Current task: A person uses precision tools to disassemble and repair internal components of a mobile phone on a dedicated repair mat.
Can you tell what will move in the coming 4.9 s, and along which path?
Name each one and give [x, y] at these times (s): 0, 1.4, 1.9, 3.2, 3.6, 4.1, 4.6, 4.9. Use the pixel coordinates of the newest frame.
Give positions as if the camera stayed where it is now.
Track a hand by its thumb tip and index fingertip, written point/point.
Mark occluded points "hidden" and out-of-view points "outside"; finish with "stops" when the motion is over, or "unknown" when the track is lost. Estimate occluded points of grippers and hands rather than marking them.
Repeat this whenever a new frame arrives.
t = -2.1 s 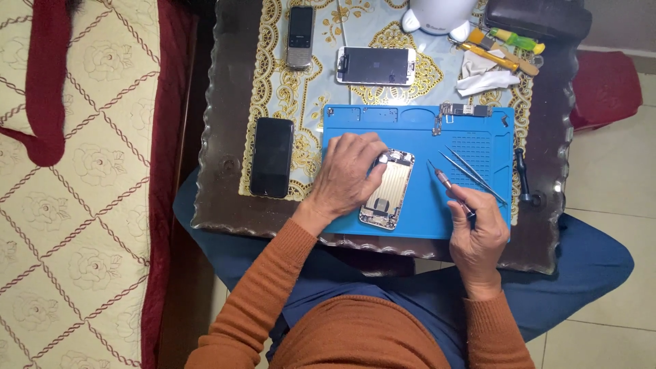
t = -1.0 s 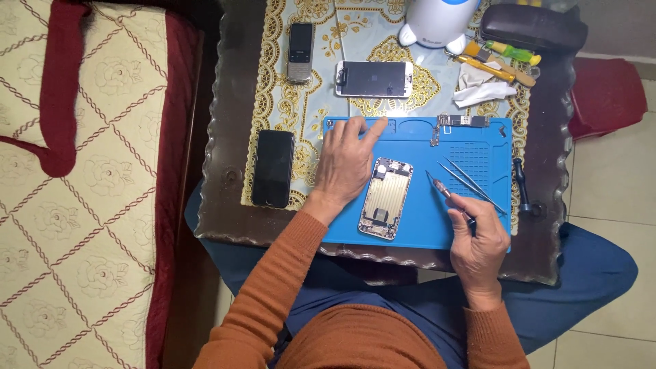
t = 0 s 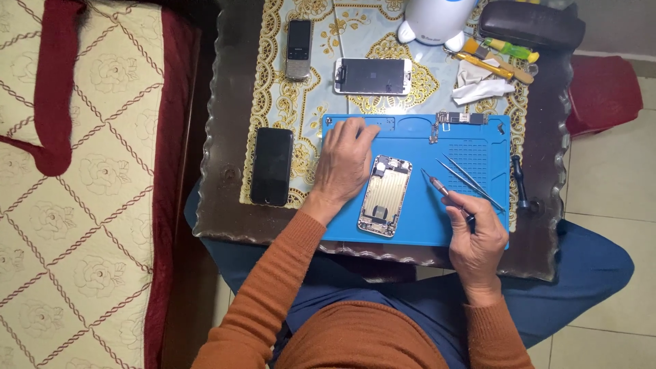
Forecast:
precision screwdriver with copper-colored handle: [447, 194] [426, 150] [428, 150] [427, 153] [427, 153] [428, 153] [425, 151] [410, 139]
left hand: [360, 140]/[377, 133] [381, 190]/[383, 170] [387, 174]/[382, 166] [379, 165]/[383, 164] [383, 167]/[381, 166] [383, 165]/[381, 160] [374, 150]/[372, 140] [371, 145]/[369, 132]
right hand: [450, 204]/[450, 195] [433, 157]/[431, 149] [435, 156]/[433, 148] [435, 158]/[433, 151] [436, 158]/[433, 151] [436, 156]/[434, 150] [432, 155]/[429, 148] [415, 146]/[414, 138]

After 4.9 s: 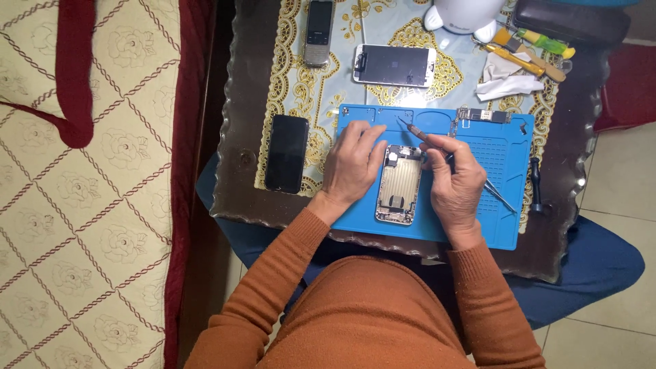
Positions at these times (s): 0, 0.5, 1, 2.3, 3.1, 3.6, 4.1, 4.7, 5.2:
precision screwdriver with copper-colored handle: [425, 139] [422, 140] [431, 139] [434, 162] [430, 145] [436, 146] [434, 137] [434, 142] [433, 151]
left hand: [385, 142]/[384, 128] [380, 137]/[383, 128] [388, 136]/[394, 128] [380, 137]/[385, 140] [386, 135]/[402, 123] [384, 138]/[402, 125] [384, 139]/[393, 133] [382, 128]/[388, 123] [386, 124]/[391, 127]
right hand: [430, 147]/[430, 138] [426, 146]/[425, 137] [434, 146]/[434, 138] [445, 170]/[441, 161] [434, 150]/[432, 144] [443, 152]/[441, 144] [441, 142]/[439, 136] [443, 146]/[439, 140] [444, 154]/[440, 148]

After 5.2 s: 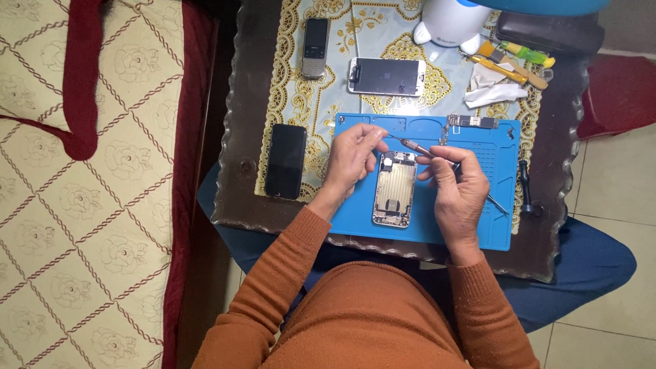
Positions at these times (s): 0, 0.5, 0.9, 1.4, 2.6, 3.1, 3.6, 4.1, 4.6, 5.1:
precision screwdriver with copper-colored handle: [424, 153] [423, 155] [423, 155] [422, 157] [423, 157] [437, 155] [440, 156] [440, 157] [439, 155] [426, 146]
left hand: [380, 129]/[384, 133] [382, 131]/[386, 137] [378, 132]/[384, 140] [380, 133]/[385, 141] [382, 135]/[387, 145] [392, 125]/[385, 127] [379, 130]/[395, 124] [377, 130]/[401, 123] [370, 132]/[387, 128] [372, 133]/[387, 131]
right hand: [435, 155]/[431, 150] [432, 158]/[428, 151] [432, 159]/[426, 154] [431, 160]/[425, 154] [434, 159]/[429, 156] [447, 157]/[443, 154] [449, 159]/[446, 155] [448, 160]/[445, 156] [447, 159]/[443, 155] [435, 151]/[432, 145]

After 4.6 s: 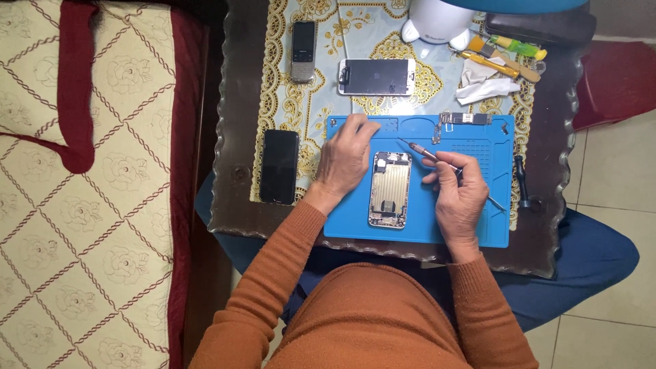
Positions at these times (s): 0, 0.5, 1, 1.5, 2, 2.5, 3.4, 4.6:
precision screwdriver with copper-colored handle: [430, 156] [418, 147] [418, 147] [419, 141] [416, 146] [416, 146] [421, 156] [419, 159]
left hand: [361, 134]/[379, 129] [364, 135]/[378, 133] [362, 136]/[377, 132] [362, 136]/[376, 132] [362, 136]/[376, 132] [361, 134]/[376, 130] [375, 133]/[383, 136] [375, 135]/[381, 140]
right hand: [439, 160]/[435, 156] [427, 151]/[424, 146] [427, 152]/[424, 146] [430, 143]/[426, 139] [426, 151]/[422, 147] [426, 150]/[422, 146] [433, 158]/[428, 154] [429, 163]/[426, 159]

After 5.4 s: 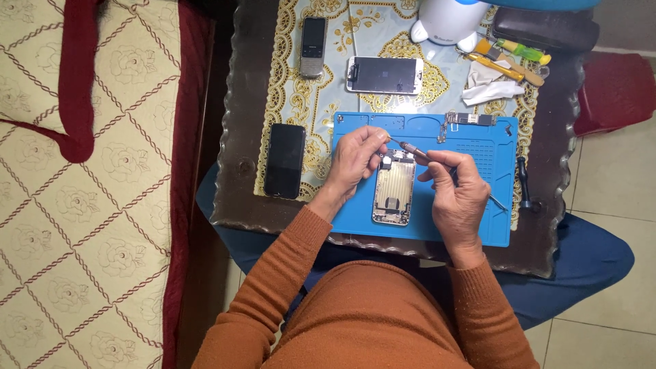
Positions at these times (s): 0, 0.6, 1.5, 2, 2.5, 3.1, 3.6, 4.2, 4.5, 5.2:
precision screwdriver with copper-colored handle: [424, 156] [425, 154] [422, 158] [421, 160] [420, 159] [409, 155] [404, 153] [405, 152] [408, 152] [413, 150]
left hand: [382, 133]/[387, 140] [376, 131]/[384, 141] [387, 162]/[384, 161] [384, 163]/[378, 167] [383, 163]/[379, 167] [384, 163]/[380, 164] [384, 166]/[382, 155] [382, 161]/[384, 145] [382, 165]/[376, 139] [382, 167]/[375, 141]
right hand: [434, 160]/[430, 156] [437, 158]/[433, 155] [423, 160]/[426, 157] [423, 162]/[426, 159] [419, 161]/[421, 159] [412, 155]/[415, 159] [411, 148]/[421, 157] [414, 151]/[421, 161] [414, 149]/[425, 153] [414, 149]/[430, 152]

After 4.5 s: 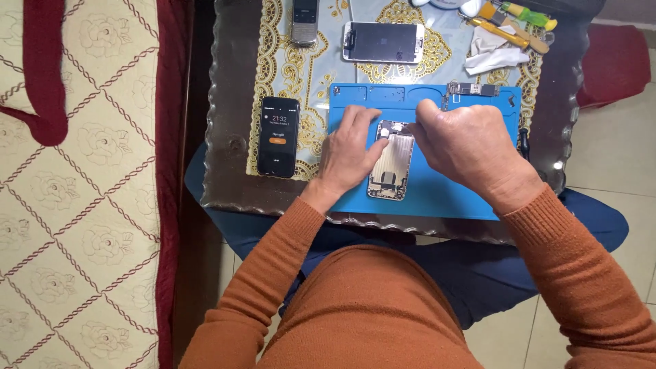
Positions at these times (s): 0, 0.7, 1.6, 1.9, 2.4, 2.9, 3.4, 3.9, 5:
precision screwdriver with copper-colored handle: [414, 126] [419, 123] [417, 124] [417, 118] [419, 117] [449, 121] [484, 149] [491, 150] [488, 153]
opened phone chassis: [392, 161] [391, 160] [391, 161] [391, 160] [392, 160] [386, 155] [386, 152] [397, 142] [399, 140]
left hand: [385, 141]/[379, 114] [385, 143]/[378, 116] [384, 143]/[380, 118] [385, 143]/[382, 119] [387, 196]/[380, 184] [391, 188]/[381, 198] [392, 187]/[384, 190] [401, 178]/[392, 179] [385, 177]/[389, 176]
right hand: [420, 122]/[433, 127] [421, 123]/[438, 126] [416, 125]/[435, 124] [418, 117]/[433, 121] [421, 120]/[436, 121] [455, 116]/[475, 132] [494, 171]/[494, 148] [488, 164]/[498, 164] [509, 157]/[506, 161]

